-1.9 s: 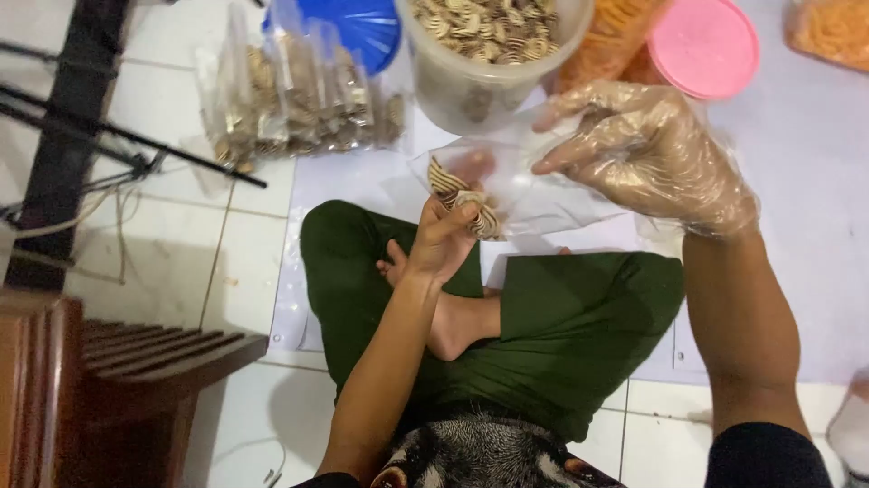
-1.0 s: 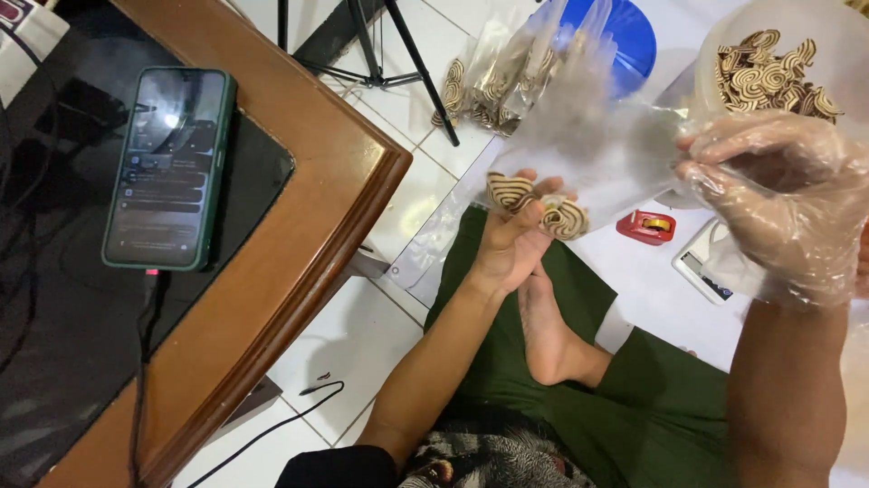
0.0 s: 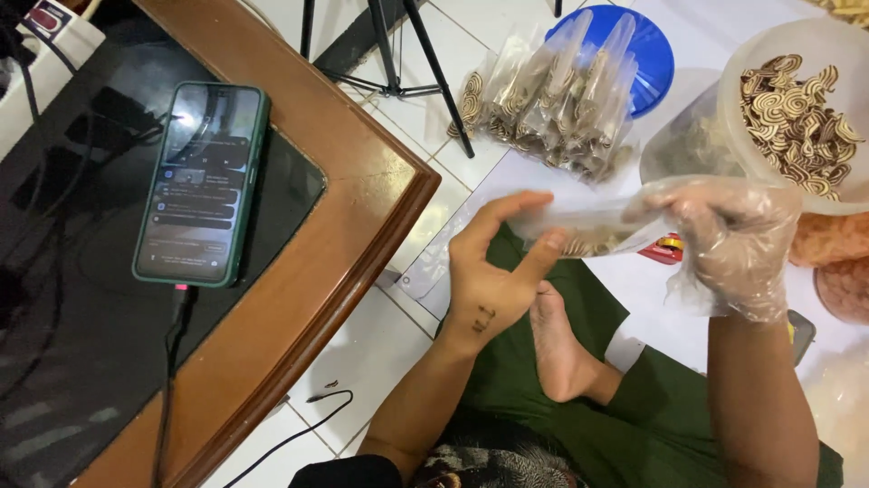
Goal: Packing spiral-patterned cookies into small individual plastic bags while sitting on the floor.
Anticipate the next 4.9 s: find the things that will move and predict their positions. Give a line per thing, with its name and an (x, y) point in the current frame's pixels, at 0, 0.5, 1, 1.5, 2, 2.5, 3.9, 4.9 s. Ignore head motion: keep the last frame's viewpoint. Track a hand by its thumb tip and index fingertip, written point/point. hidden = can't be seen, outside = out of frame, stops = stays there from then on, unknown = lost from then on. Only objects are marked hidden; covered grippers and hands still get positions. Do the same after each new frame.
clear plastic bag of spiral cookies: (595, 228) (570, 245) (531, 248) (489, 262) (485, 271) (490, 270) (790, 351) (850, 388)
left hand: (556, 243)/(541, 200) (528, 240)/(530, 227) (476, 237)/(480, 237) (425, 270)/(429, 269) (417, 272)/(417, 276) (444, 269)/(444, 263) (771, 300)/(781, 299) (816, 346)/(824, 361)
right hand: (672, 208)/(656, 205) (645, 233)/(640, 210) (617, 246)/(608, 227) (578, 247)/(571, 246) (543, 299)/(527, 248) (548, 285)/(543, 267) (852, 383)/(848, 370) outside

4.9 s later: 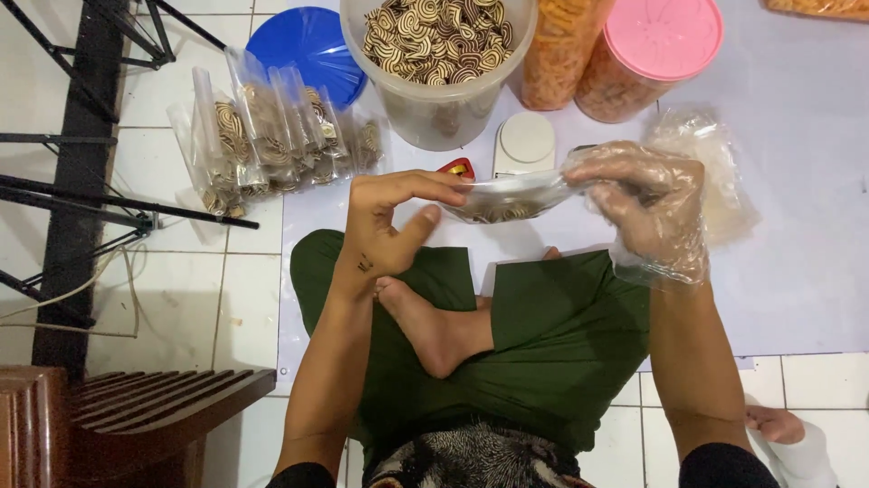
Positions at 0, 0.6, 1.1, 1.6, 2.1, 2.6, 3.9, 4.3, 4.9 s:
clear plastic bag of spiral cookies: (505, 198) (499, 184) (500, 205) (513, 222) (499, 225) (490, 215) (488, 203) stops
left hand: (447, 198)/(464, 201) (455, 175)/(462, 172) (446, 212)/(451, 138) (484, 198)/(503, 176) (484, 201)/(496, 199) (438, 197)/(460, 187) (442, 173)/(465, 172) (461, 192)/(467, 169) (446, 182)/(463, 167)
right hand: (598, 171)/(578, 164) (561, 162)/(562, 152) (563, 168)/(558, 167) (568, 184)/(566, 166) (522, 241)/(526, 157) (543, 184)/(537, 175) (548, 187)/(541, 183) (545, 189)/(542, 180) (553, 188)/(554, 179)

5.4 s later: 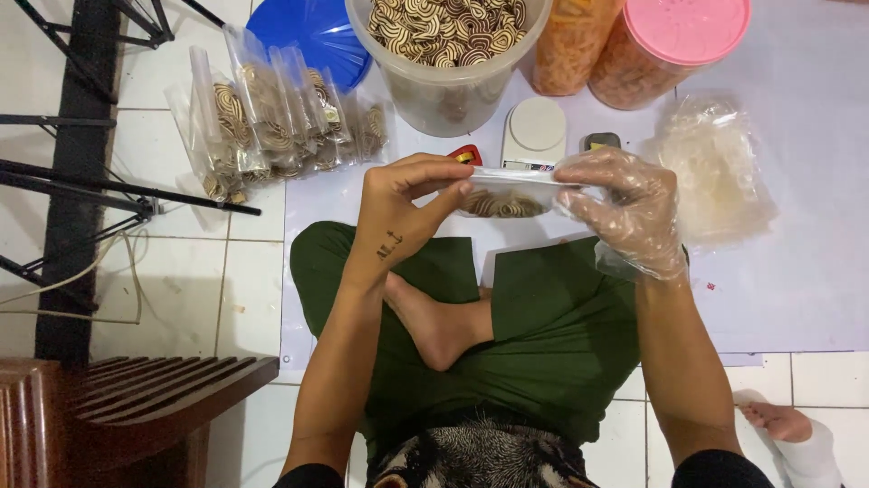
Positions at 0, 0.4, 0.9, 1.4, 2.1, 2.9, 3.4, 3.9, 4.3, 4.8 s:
clear plastic bag of spiral cookies: (508, 194) (504, 189) (505, 186) (502, 187) (509, 189) (510, 194) (509, 184) (516, 206) (509, 227) (520, 234)
left hand: (470, 184)/(474, 165) (460, 165)/(471, 152) (456, 168)/(471, 146) (450, 152)/(467, 142) (466, 161)/(472, 131) (448, 163)/(471, 160) (463, 166)/(470, 139) (503, 186)/(507, 150) (488, 196)/(485, 204) (495, 206)/(494, 193)
right hand: (565, 192)/(565, 173) (569, 165)/(572, 156) (576, 166)/(569, 170) (558, 164)/(563, 162) (559, 174)/(564, 153) (573, 170)/(576, 176) (574, 180)/(570, 167) (527, 180)/(528, 183) (524, 204)/(534, 209) (541, 228)/(513, 203)

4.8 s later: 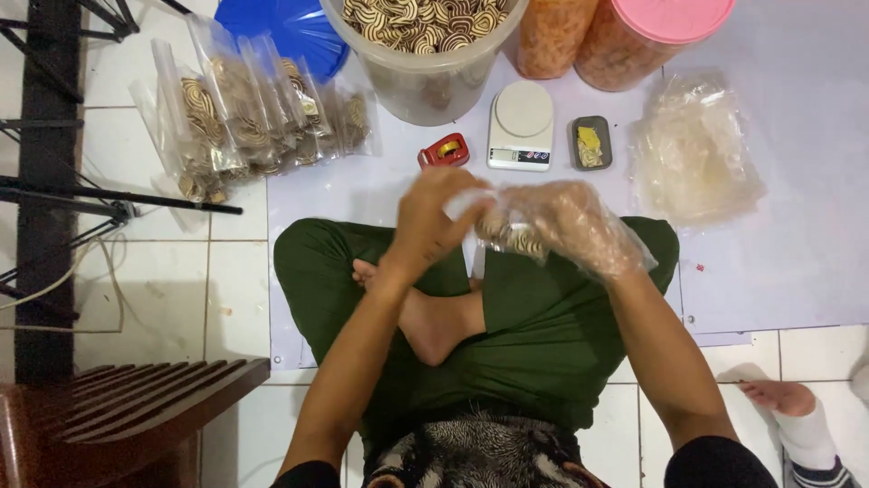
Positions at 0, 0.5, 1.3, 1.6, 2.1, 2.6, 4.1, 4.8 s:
clear plastic bag of spiral cookies: (513, 228) (493, 203) (499, 179) (500, 179) (498, 178) (502, 174) (474, 167) (505, 195)
left hand: (487, 200)/(485, 187) (417, 161)/(421, 153) (438, 169)/(434, 170) (428, 169)/(428, 179) (430, 170)/(433, 170) (419, 181)/(422, 181) (471, 158)/(437, 104) (461, 160)/(441, 107)
right hand: (535, 222)/(505, 196) (496, 173)/(502, 183) (458, 159)/(448, 153) (458, 160)/(453, 153) (453, 159)/(450, 154) (455, 164)/(458, 163) (468, 121)/(468, 110) (521, 178)/(515, 163)

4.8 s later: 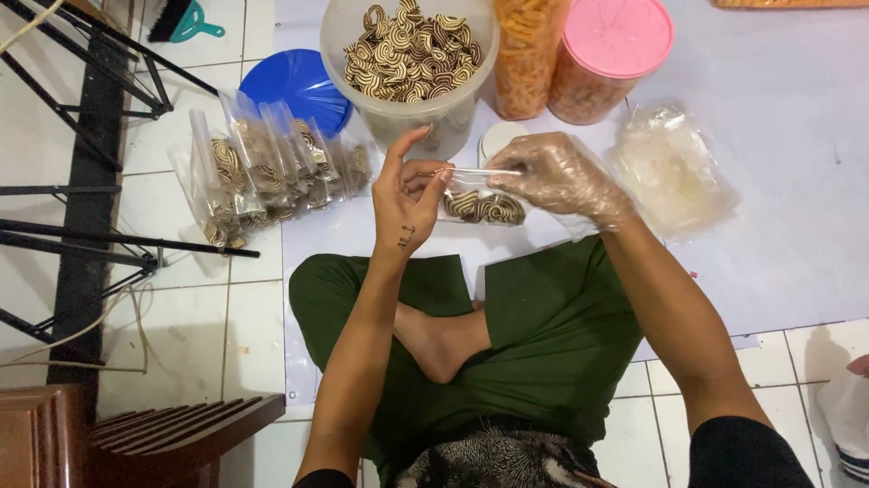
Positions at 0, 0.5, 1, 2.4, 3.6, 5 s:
clear plastic bag of spiral cookies: (483, 198) (489, 177) (494, 191) (324, 213) (192, 138) hidden
left hand: (444, 172)/(423, 130) (453, 167)/(444, 142) (484, 178)/(484, 158) (289, 220)/(299, 219) (185, 118)/(168, 122) (524, 237)/(505, 219)
right hand: (495, 181)/(489, 170) (503, 172)/(500, 164) (507, 175)/(496, 168) (452, 205)/(435, 148) (247, 220)/(241, 217) (613, 146)/(625, 136)

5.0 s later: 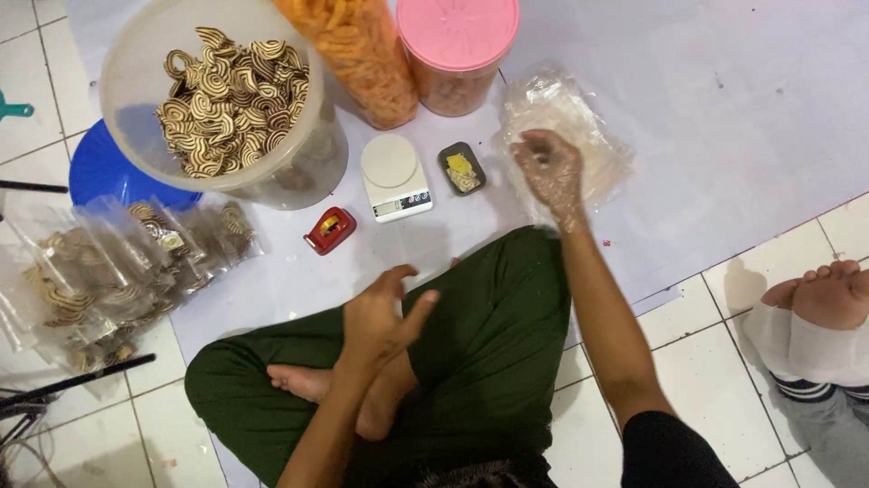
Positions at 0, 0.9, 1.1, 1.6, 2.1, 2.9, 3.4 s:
empty clear plastic bag: (563, 142) (567, 141) (516, 209) (353, 279) (342, 310) (351, 325) (351, 377)
left hand: (434, 294)/(413, 273) (367, 291)/(365, 287) (373, 271)/(372, 253) (276, 266)/(281, 263) (250, 317)/(207, 304) (341, 353)/(332, 317) (361, 384)/(365, 358)
right hand: (512, 148)/(522, 133) (588, 126)/(577, 103) (545, 187)/(496, 204) (458, 289)/(407, 254) (381, 302)/(406, 306) (374, 338)/(379, 338) (379, 359)/(367, 311)

